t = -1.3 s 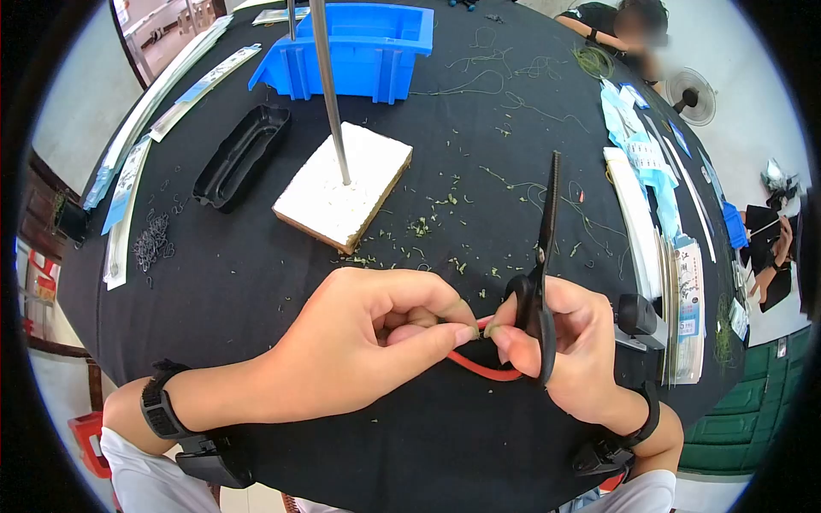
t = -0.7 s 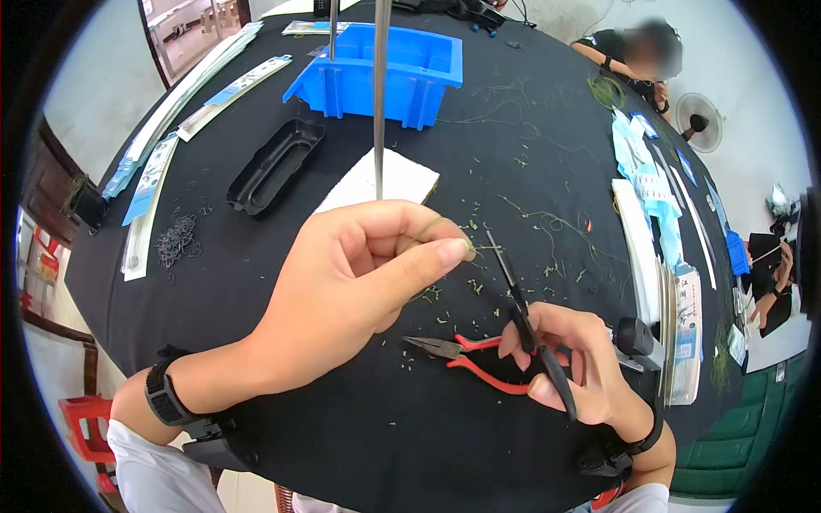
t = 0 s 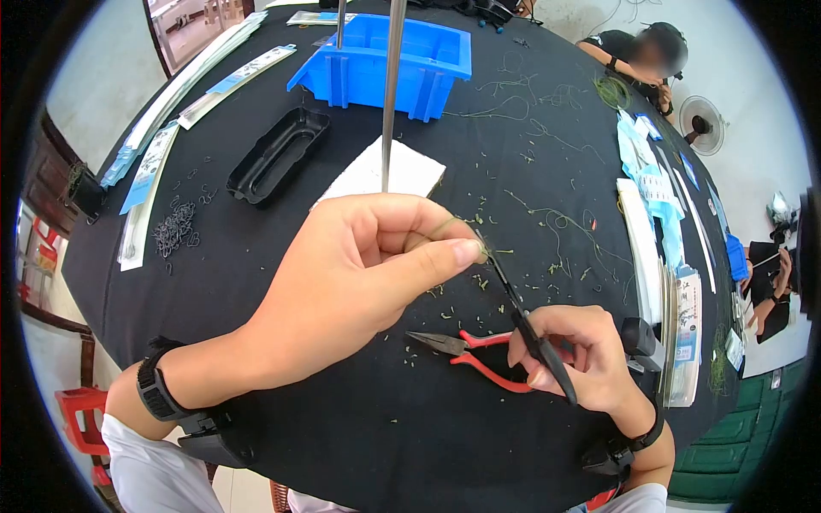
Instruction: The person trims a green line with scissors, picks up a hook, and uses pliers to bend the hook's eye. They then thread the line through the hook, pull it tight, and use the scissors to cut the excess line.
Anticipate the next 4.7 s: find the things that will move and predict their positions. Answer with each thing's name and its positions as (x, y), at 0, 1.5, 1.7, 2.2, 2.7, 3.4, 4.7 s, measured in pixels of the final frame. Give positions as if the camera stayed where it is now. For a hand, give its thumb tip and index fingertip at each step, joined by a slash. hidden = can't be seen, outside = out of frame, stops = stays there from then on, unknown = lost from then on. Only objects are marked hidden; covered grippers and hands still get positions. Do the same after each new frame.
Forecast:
black scissors: (520, 312) (527, 293) (541, 259) (511, 255) stops
green fishing line with hooks: (484, 251) (478, 248) (491, 275) (505, 301) (504, 323) (489, 343) (517, 329)
left hand: (469, 247)/(461, 256) (467, 240)/(462, 257) (483, 274)/(475, 274) (493, 302)/(488, 289) (502, 340)/(496, 322) (496, 443)/(442, 432) (433, 359)/(477, 297)
right hand: (507, 387)/(516, 354) (512, 350)/(526, 343) (537, 308)/(550, 287) (513, 313)/(509, 283) (442, 308)/(441, 288) (493, 288)/(500, 280) (540, 362)/(535, 357)

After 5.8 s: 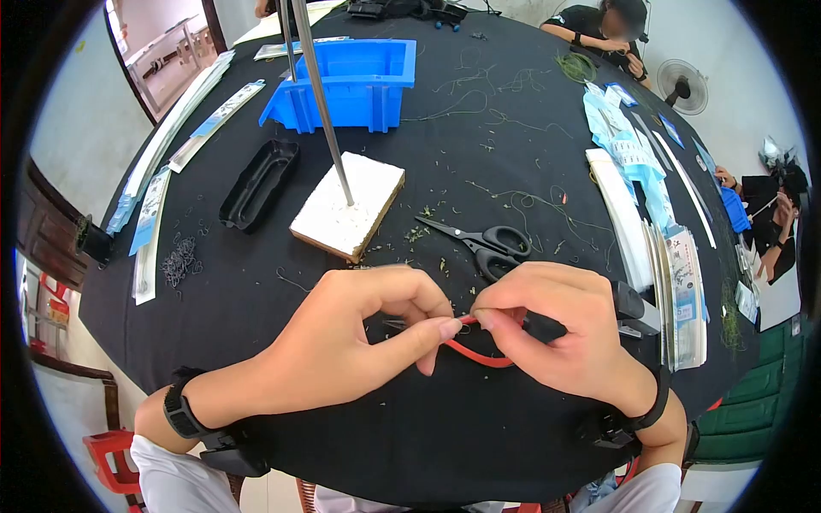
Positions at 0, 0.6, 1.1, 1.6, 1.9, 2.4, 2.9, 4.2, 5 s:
red-handled pliers: (462, 339) (462, 339) (462, 339) (462, 339) (462, 339) (462, 339) (462, 339) (440, 332) (483, 284)
green fishing line with hooks: (464, 318) (457, 287) (450, 316) (451, 321) (450, 320) (453, 314) (452, 315) (422, 271) (414, 268)
left hand: (448, 335)/(446, 331) (405, 225)/(451, 289) (426, 318)/(439, 308) (442, 325)/(451, 332) (443, 326)/(452, 329) (425, 323)/(439, 312) (430, 326)/(443, 316) (409, 277)/(423, 290) (407, 267)/(420, 287)
right hand: (484, 317)/(488, 306) (488, 321)/(484, 310) (482, 326)/(471, 309) (473, 323)/(465, 306) (468, 319)/(458, 306) (474, 310)/(464, 297) (467, 318)/(456, 305) (463, 362)/(471, 330) (479, 311)/(486, 287)

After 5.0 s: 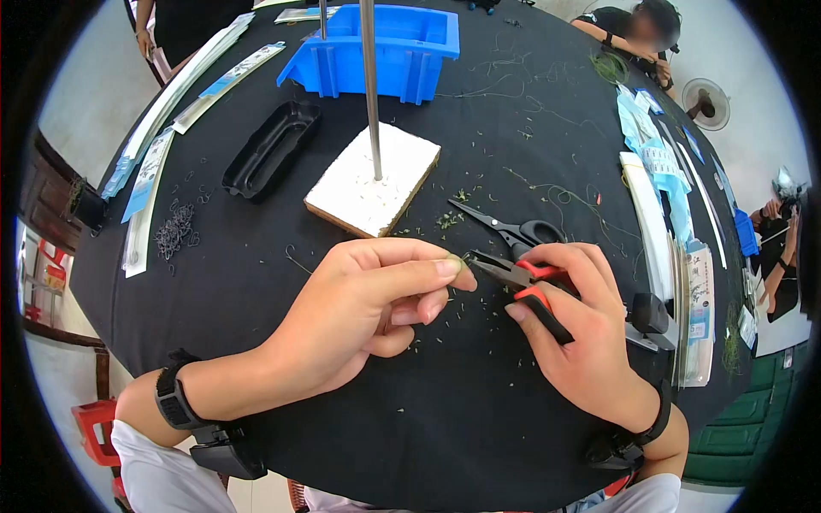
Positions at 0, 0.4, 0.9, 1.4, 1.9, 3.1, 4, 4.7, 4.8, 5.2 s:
red-handled pliers: (531, 286) (530, 291) (532, 300) (566, 276) (556, 297) (546, 282) (530, 318) stops
green fishing line with hooks: (458, 262) (462, 267) (467, 268) (480, 293) (500, 335) (489, 313) (473, 266) (479, 264) (475, 266) (469, 273)
left hand: (451, 260)/(462, 284) (457, 266)/(468, 288) (465, 273)/(471, 290) (474, 300)/(474, 318) (486, 343)/(491, 349) (475, 318)/(480, 330) (456, 279)/(466, 264) (453, 284)/(473, 248) (453, 284)/(471, 249) (467, 294)/(480, 263)
right hand: (516, 314)/(528, 288) (514, 318)/(529, 297) (513, 329)/(522, 311) (541, 301)/(547, 288) (518, 336)/(517, 320) (520, 319)/(521, 298) (513, 348)/(519, 340) (518, 347)/(522, 348) (517, 346)/(521, 347) (512, 351)/(519, 357)

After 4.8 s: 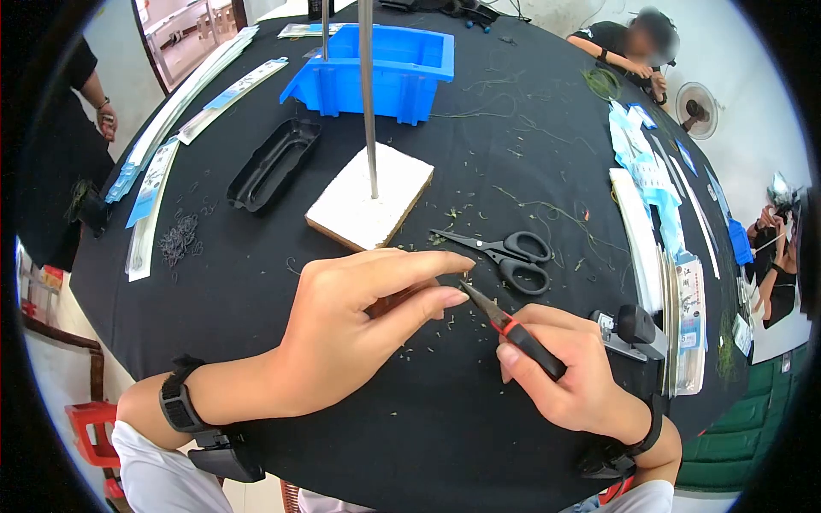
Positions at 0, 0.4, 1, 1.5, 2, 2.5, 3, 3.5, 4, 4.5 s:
red-handled pliers: (512, 327) (510, 332) (512, 335) (514, 340) (517, 324) (536, 291) (536, 286) (527, 293) stops
green fishing line with hooks: (462, 280) (456, 286) (457, 291) (460, 297) (466, 281) (489, 342) (489, 340) (480, 338) (479, 335) (455, 289)
left hand: (440, 296)/(458, 264) (453, 305)/(465, 277) (460, 313)/(475, 286) (466, 329)/(480, 299) (445, 298)/(461, 266) (470, 359)/(496, 322) (474, 350)/(480, 333) (463, 345)/(470, 337) (465, 347)/(464, 343) (447, 293)/(448, 297)
right hand: (501, 354)/(505, 356) (496, 359)/(504, 364) (498, 367)/(503, 367) (501, 368)/(506, 369) (502, 355)/(493, 346) (499, 350)/(493, 332) (500, 340)/(500, 337) (490, 348)/(495, 339) (490, 346)/(492, 330) (507, 322)/(512, 298)

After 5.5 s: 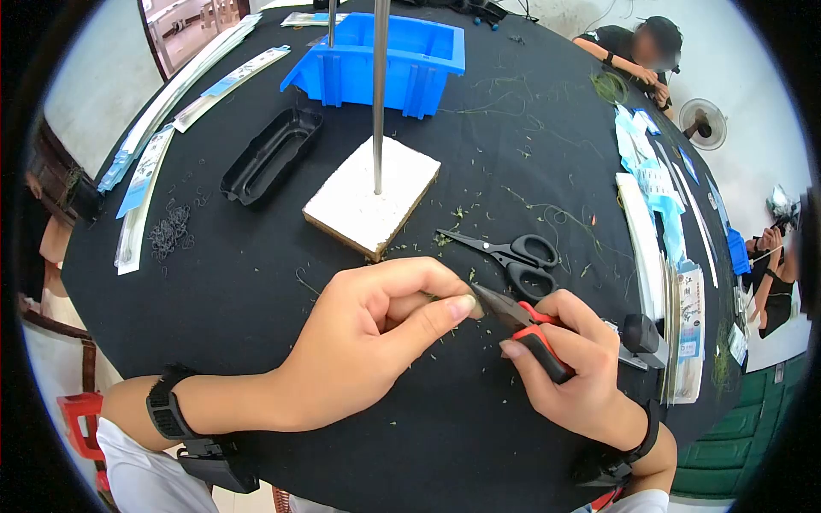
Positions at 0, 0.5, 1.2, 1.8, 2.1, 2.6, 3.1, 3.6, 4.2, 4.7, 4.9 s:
black scissors: (500, 253) (500, 253) (500, 253) (500, 253) (500, 253) (500, 253) (500, 253) (500, 253) (500, 253) (528, 291) (543, 294)
red-handled pliers: (527, 327) (525, 328) (524, 319) (499, 347) (474, 352) stops
green fishing line with hooks: (475, 299) (469, 302) (464, 295) (470, 296) (493, 344) (497, 360) (497, 367) (494, 370) (483, 362) (476, 295) (472, 288)
left hand: (465, 306)/(464, 313) (456, 313)/(459, 318) (446, 309)/(444, 306) (447, 300)/(443, 290) (470, 343)/(472, 331) (475, 359)/(482, 338) (478, 366)/(488, 351) (479, 372)/(486, 356) (469, 362)/(467, 359) (458, 298)/(453, 296) (458, 288)/(453, 288)
right hand: (502, 353)/(521, 336) (501, 351)/(511, 332) (508, 350)/(509, 335) (494, 374)/(510, 355) (498, 369)/(508, 346) (504, 370)/(503, 363) (508, 371)/(512, 364) (501, 379)/(503, 368) (536, 316)/(544, 296) (546, 318)/(542, 295) (553, 337)/(548, 318)

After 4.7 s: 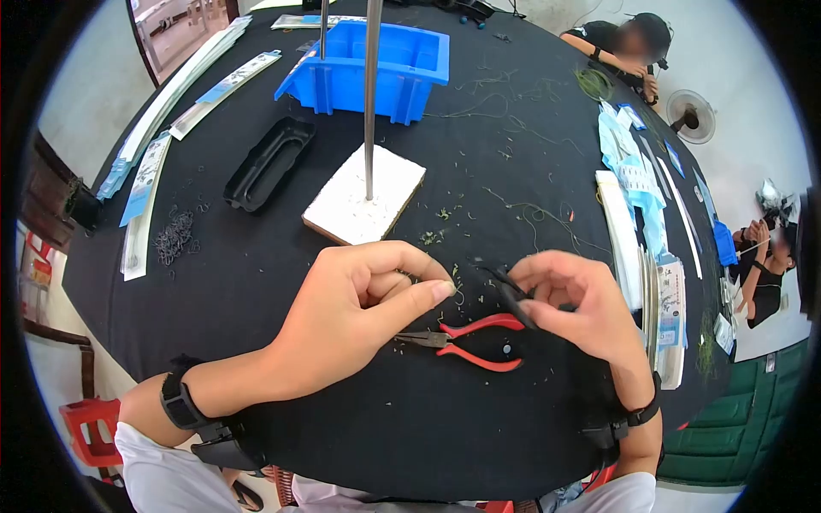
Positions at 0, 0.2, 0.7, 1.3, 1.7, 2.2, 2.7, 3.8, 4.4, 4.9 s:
black scissors: (505, 285) (520, 287) (504, 321) (499, 318) (498, 316) (520, 290) (503, 316) (500, 313) (501, 321) (501, 333)
right hand: (522, 309)/(518, 288) (529, 325)/(524, 309) (518, 377)/(514, 336) (515, 361)/(513, 336) (516, 355)/(516, 335) (527, 342)/(538, 321) (525, 362)/(526, 322) (510, 355)/(519, 331) (513, 368)/(514, 361) (509, 393)/(527, 361)

